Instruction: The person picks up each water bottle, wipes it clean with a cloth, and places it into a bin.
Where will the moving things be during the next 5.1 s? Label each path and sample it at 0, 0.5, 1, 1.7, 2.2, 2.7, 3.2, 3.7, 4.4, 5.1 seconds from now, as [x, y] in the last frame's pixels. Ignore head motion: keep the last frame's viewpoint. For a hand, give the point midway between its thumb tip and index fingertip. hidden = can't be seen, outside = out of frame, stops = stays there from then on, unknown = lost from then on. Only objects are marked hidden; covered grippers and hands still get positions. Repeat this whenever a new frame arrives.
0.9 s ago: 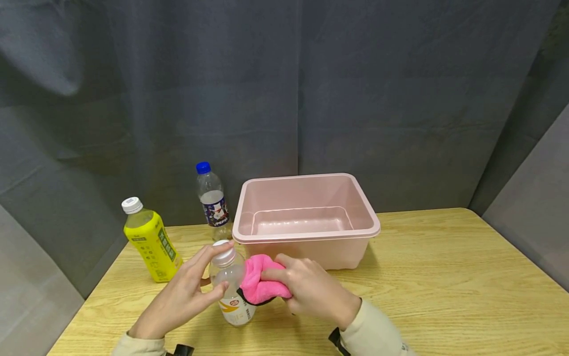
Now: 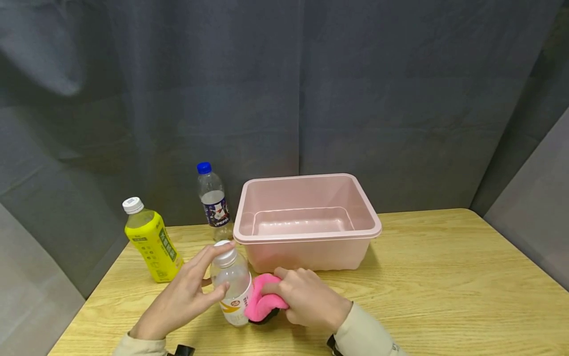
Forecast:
pink cloth with black edge: [265, 299] [261, 275] [260, 269] [277, 264] [280, 262] [281, 256] [268, 251] [261, 271] [265, 306] [262, 274]
right hand: [286, 297] [279, 273] [281, 268] [295, 264] [295, 260] [298, 254] [283, 255] [280, 275] [291, 308] [279, 272]

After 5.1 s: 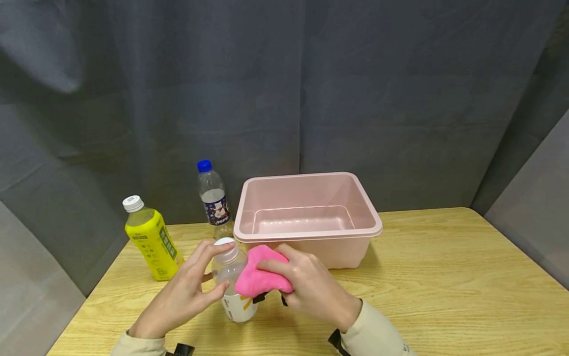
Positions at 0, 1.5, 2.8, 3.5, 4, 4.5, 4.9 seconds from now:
pink cloth with black edge: [262, 273] [264, 301] [260, 265] [264, 302] [263, 291] [261, 264] [261, 269]
right hand: [279, 271] [285, 301] [278, 267] [283, 302] [282, 291] [280, 264] [280, 270]

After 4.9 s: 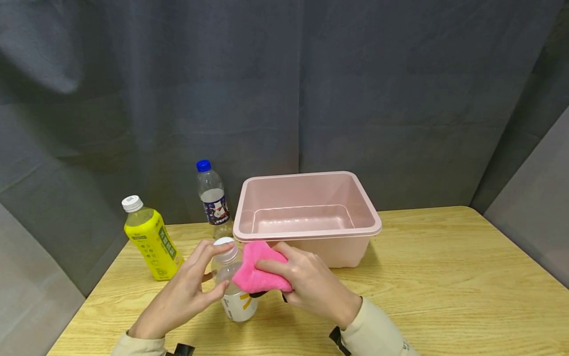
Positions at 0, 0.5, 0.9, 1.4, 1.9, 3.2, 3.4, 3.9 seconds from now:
clear bottle with white and orange label: [234, 283] [233, 283] [233, 282] [234, 282] [235, 282] [233, 264] [236, 257] [247, 233]
pink cloth with black edge: [260, 269] [264, 301] [265, 299] [280, 293] [293, 289] [302, 290] stops
left hand: [241, 262] [241, 262] [241, 262] [241, 262] [243, 259] [206, 264] [207, 261] [217, 236]
right hand: [279, 269] [284, 299] [285, 300] [299, 290] [315, 286] stops

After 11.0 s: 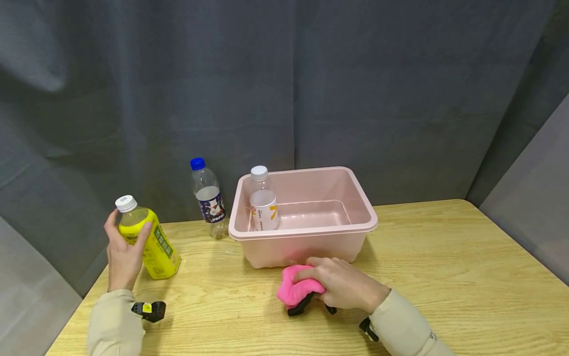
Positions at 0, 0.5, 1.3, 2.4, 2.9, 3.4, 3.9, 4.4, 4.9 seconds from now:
pink cloth with black edge: [299, 289] [298, 289] [294, 292] [256, 277] [260, 306] [253, 289] [252, 251] [252, 256] [255, 283]
yellow-label bottle with white cap: [149, 240] [169, 260] [225, 282] stops
left hand: [145, 215] [177, 233] [229, 244] stops
right hand: [313, 284] [313, 284] [308, 285] [275, 281] [282, 307] [270, 283] [267, 251] [266, 257] [274, 284]

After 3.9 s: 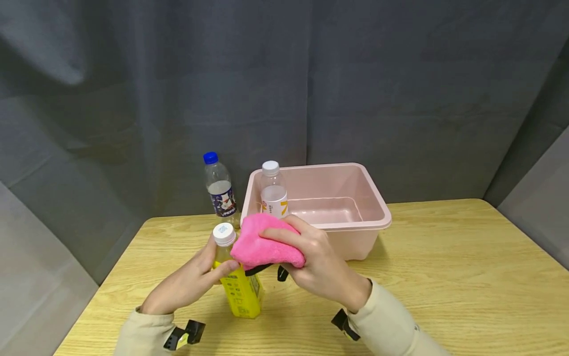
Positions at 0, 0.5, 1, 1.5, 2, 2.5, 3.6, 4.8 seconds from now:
pink cloth with black edge: [265, 244] [264, 250] [267, 277] [269, 301] [264, 280] [266, 244] [269, 300] [267, 250]
right hand: [279, 245] [278, 251] [285, 278] [292, 300] [279, 273] [277, 246] [293, 300] [279, 252]

